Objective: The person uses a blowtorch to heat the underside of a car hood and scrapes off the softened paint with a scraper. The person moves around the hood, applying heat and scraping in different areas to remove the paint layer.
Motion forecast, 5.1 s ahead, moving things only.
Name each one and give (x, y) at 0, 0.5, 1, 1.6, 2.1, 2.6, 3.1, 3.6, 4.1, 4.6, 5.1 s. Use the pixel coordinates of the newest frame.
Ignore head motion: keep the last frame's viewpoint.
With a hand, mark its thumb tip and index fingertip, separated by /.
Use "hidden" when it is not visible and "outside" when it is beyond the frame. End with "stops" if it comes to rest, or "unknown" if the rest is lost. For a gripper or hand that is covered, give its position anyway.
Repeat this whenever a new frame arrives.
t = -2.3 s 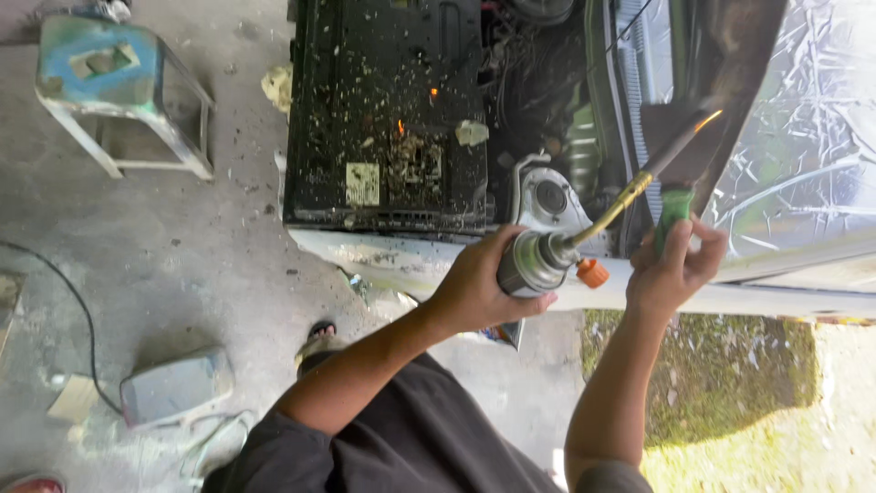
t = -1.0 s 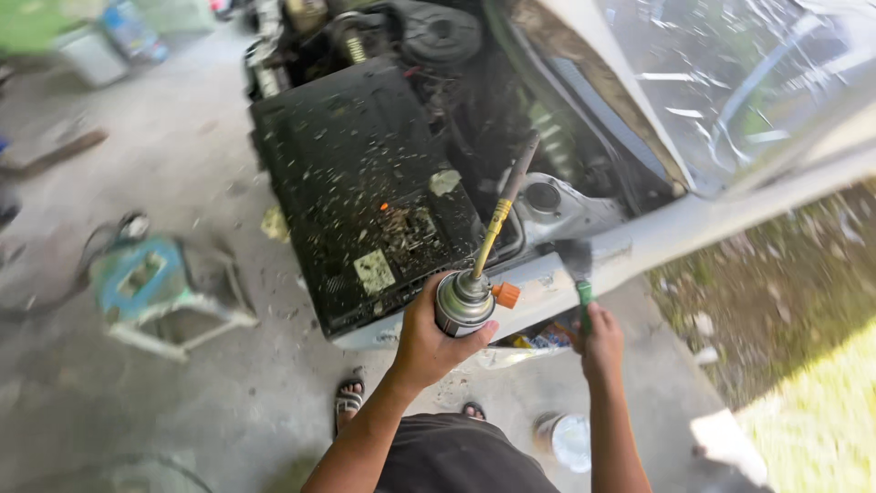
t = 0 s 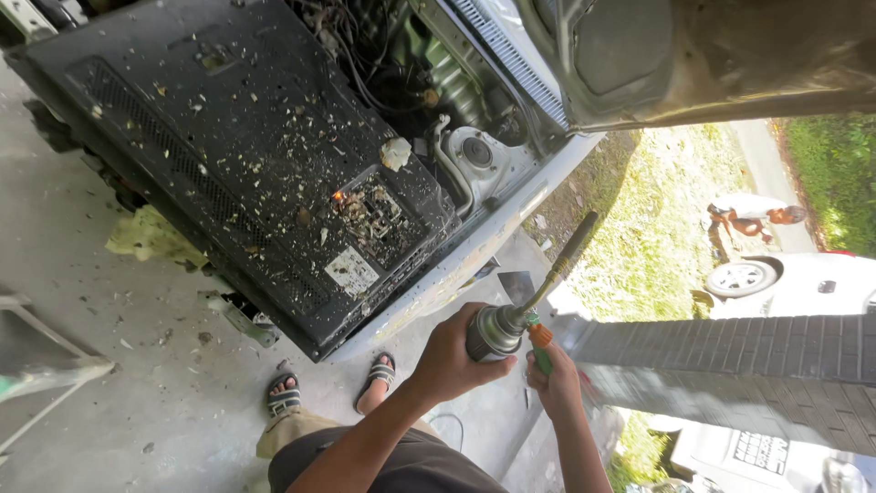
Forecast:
gas canister blowtorch: (508, 323) (499, 336) (496, 322) (561, 265) (574, 255) (565, 257) (577, 252) (564, 253) stops
green-handled paint scraper: (531, 320) (525, 339) (572, 316) (767, 183) (753, 162) (766, 179) (733, 161) (727, 167) (756, 199) (754, 175) (793, 167)
left hand: (513, 363)/(499, 321) (504, 375)/(491, 330) (501, 363)/(485, 318) (557, 303)/(550, 266) (573, 290)/(563, 251) (568, 294)/(559, 257) (578, 289)/(568, 247) (564, 289)/(555, 252) (557, 291)/(551, 254) (561, 283)/(554, 249) (570, 288)/(561, 253)
right hand: (545, 342)/(533, 343) (539, 359)/(530, 367) (586, 332)/(586, 326) (792, 212)/(827, 214) (777, 188)/(787, 183) (766, 255)/(782, 217) (761, 198)/(750, 187) (734, 173)/(731, 176) (728, 173)/(715, 171) (755, 192)/(742, 167) (790, 196)/(773, 159)

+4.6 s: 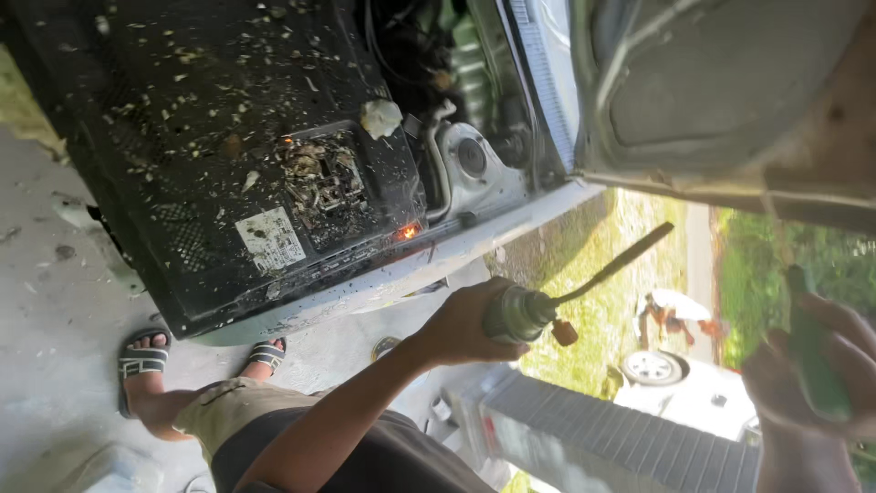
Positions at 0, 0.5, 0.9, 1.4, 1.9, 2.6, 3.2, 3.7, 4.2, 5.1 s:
gas canister blowtorch: (538, 310) (540, 313) (540, 315) (518, 330) (519, 322) (524, 326) (519, 327) (519, 327) (518, 312) (458, 325)
green-handled paint scraper: (797, 285) (820, 286) (807, 274) (735, 232) (698, 223) (698, 229) (767, 251) (718, 250) (724, 237) (704, 212)
left hand: (523, 345)/(525, 298) (532, 355)/(532, 305) (532, 362)/(529, 309) (509, 377)/(505, 327) (511, 374)/(510, 319) (515, 371)/(510, 320) (510, 372)/(507, 316) (501, 370)/(503, 314) (502, 360)/(502, 310) (451, 367)/(451, 318)
right hand: (794, 306)/(783, 269) (807, 318)/(799, 268) (794, 361)/(801, 333) (753, 246)/(752, 250) (713, 236)/(712, 238) (691, 250)/(708, 242) (769, 248)/(763, 262) (714, 234)/(703, 233) (740, 247)/(735, 245) (705, 207)/(703, 207)

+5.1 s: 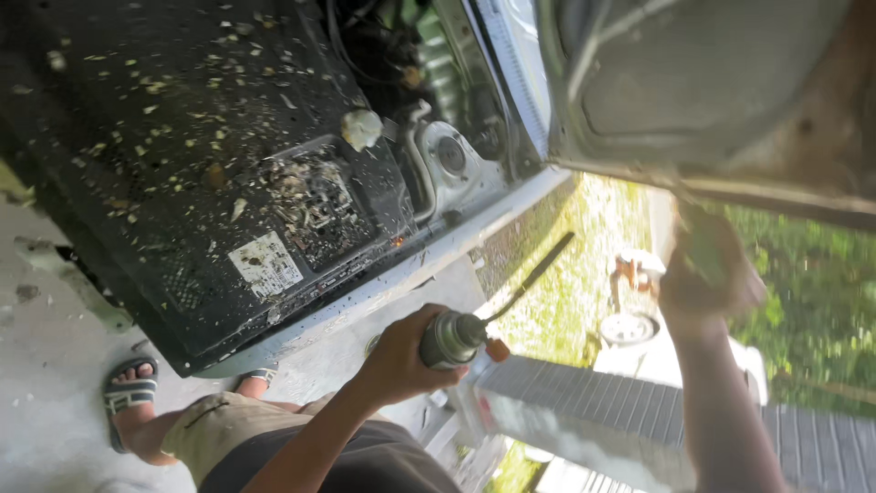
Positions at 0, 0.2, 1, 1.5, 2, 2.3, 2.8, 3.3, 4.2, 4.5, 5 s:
gas canister blowtorch: (465, 333) (470, 331) (491, 344) (501, 352) (502, 349) (506, 361) (488, 368) (533, 367) (559, 345) (555, 339) (542, 337)
green-handled paint scraper: (693, 222) (672, 197) (792, 294) (734, 228) (836, 297) (864, 322) (858, 304) (823, 299) (864, 307) (772, 265) (793, 293)
left hand: (462, 374)/(458, 326) (465, 372)/(461, 326) (480, 386)/(481, 335) (486, 399)/(486, 344) (490, 400)/(488, 341) (488, 413)/(490, 349) (476, 425)/(475, 360) (513, 420)/(514, 356) (556, 395)/(547, 335) (549, 392)/(544, 332) (538, 388)/(535, 328)
right hand: (692, 216)/(692, 218) (694, 210)/(691, 203) (810, 316)/(790, 307) (768, 267)/(761, 268) (815, 320)/(853, 333) (862, 338)/outside (844, 291)/(872, 306) (844, 329)/(857, 341) (831, 349)/(824, 357) (771, 289)/(771, 291) (764, 295)/(782, 298)

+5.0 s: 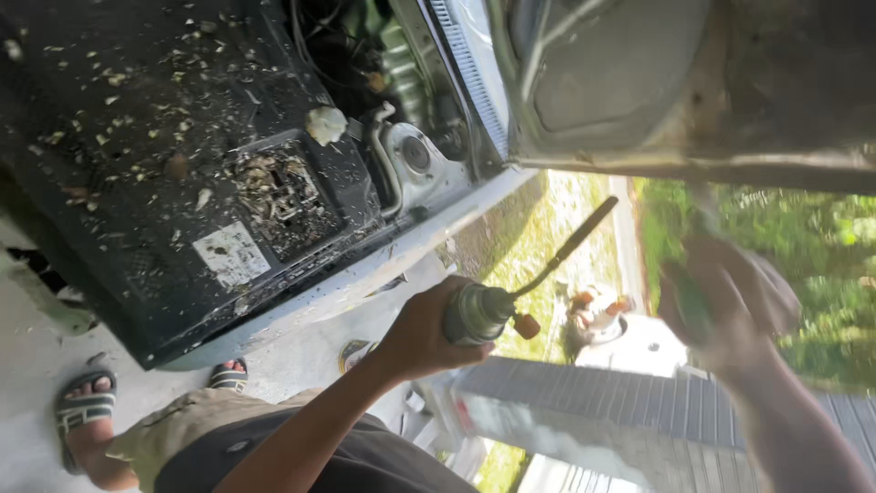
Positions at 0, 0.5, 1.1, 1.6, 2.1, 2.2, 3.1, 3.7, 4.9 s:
gas canister blowtorch: (494, 307) (459, 330) (344, 354) (266, 383) (285, 408) (280, 419) outside outside outside
green-handled paint scraper: (698, 246) (663, 223) (561, 246) (355, 352) (387, 367) (383, 363) (261, 356) (234, 364) (221, 273)
left hand: (491, 353)/(488, 299) (457, 376)/(452, 323) (356, 400)/(342, 345) (281, 447)/(270, 385) (305, 442)/(287, 396) (305, 452)/(279, 410) outside outside outside
right hand: (677, 251)/(690, 251) (659, 206)/(664, 212) (563, 244)/(573, 240) (382, 378)/(374, 370) (389, 408)/(380, 375) (387, 401)/(376, 372) (264, 370)/(258, 368) (235, 386)/(223, 386) (175, 317)/(159, 293)

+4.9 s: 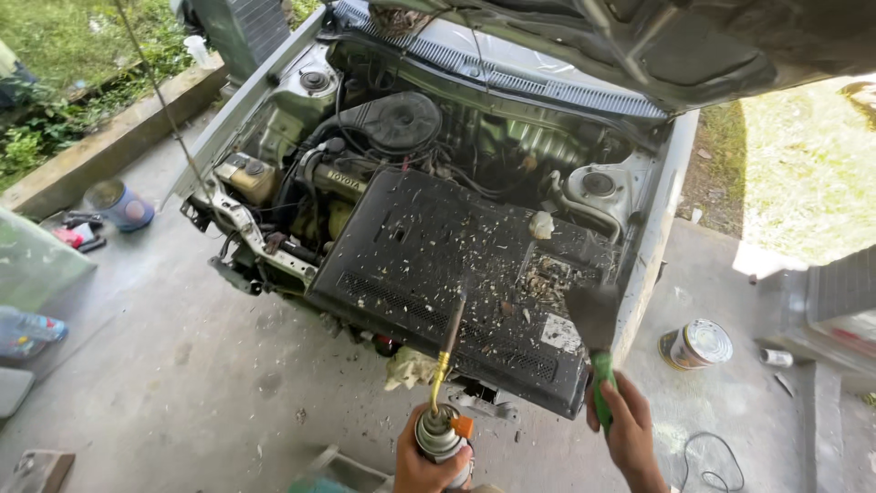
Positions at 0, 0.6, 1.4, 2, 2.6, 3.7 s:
gas canister blowtorch: (437, 422) (453, 291) (237, 201) (227, 202) (231, 235) (322, 307)
green-handled paint scraper: (600, 355) (638, 265) (399, 190) (420, 186) hidden (387, 298)
left hand: (466, 448)/(447, 415) (484, 323)/(467, 289) (251, 227)/(249, 200) (222, 232)/(234, 201) (228, 264)/(239, 236) (331, 327)/(332, 306)
right hand: (602, 384)/(584, 379) (638, 297)/(630, 283) (395, 217)/(402, 198) (411, 215)/(423, 206) unknown

